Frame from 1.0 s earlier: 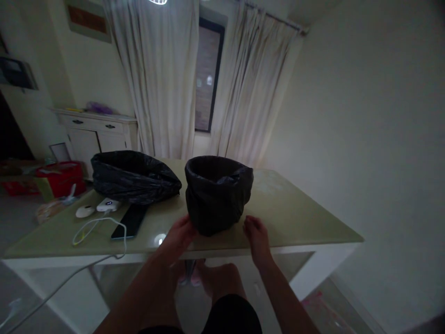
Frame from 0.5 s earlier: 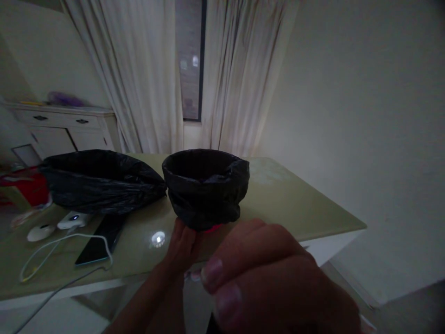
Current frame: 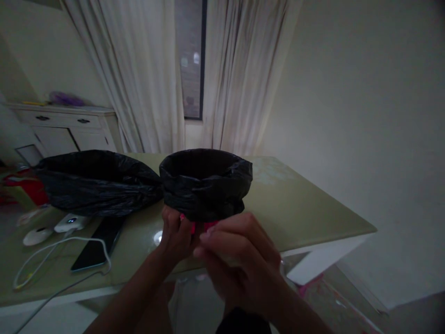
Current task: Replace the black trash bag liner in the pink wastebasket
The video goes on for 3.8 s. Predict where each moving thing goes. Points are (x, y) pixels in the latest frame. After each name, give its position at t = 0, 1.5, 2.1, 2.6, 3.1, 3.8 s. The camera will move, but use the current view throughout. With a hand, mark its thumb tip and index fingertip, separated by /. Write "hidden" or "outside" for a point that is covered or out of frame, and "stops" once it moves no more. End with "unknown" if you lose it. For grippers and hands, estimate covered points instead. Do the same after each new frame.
black trash bag with contents: (206, 187) (216, 172) (229, 158) (221, 161) (213, 158) (210, 164)
left hand: (196, 221)/(196, 211) (241, 200)/(234, 207) (176, 185)/(147, 156) (170, 163)/(160, 160) (152, 133)/(139, 120) (192, 135)/(184, 109)
right hand: (201, 270)/(201, 262) (211, 137)/(201, 138) (312, 93)/(310, 88) (293, 121)/(292, 117) (281, 136)/(277, 131) (206, 143)/(203, 143)

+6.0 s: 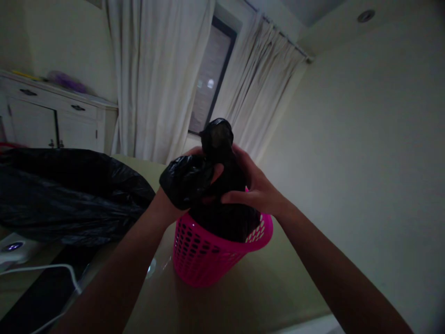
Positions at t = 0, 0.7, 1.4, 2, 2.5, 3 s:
black trash bag with contents: (219, 190) (217, 199) (223, 203) (219, 207) (221, 207) (218, 199)
right hand: (226, 191)/(222, 162) (207, 201)/(201, 173) (220, 172)/(224, 172) (216, 192)/(208, 184) (215, 190)/(224, 177) (256, 212)/(249, 214)

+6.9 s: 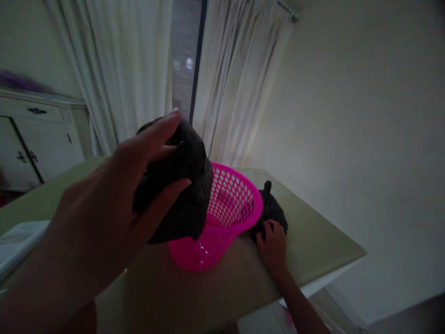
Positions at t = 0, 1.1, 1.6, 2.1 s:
black trash bag with contents: (270, 212) (278, 215) (262, 189) hidden
empty black trash bag liner: hidden (171, 189) (176, 207) (177, 222)
right hand: (261, 231)/(262, 223) (261, 228)/(268, 217) (270, 249)/(273, 219) (278, 202)/(282, 184)

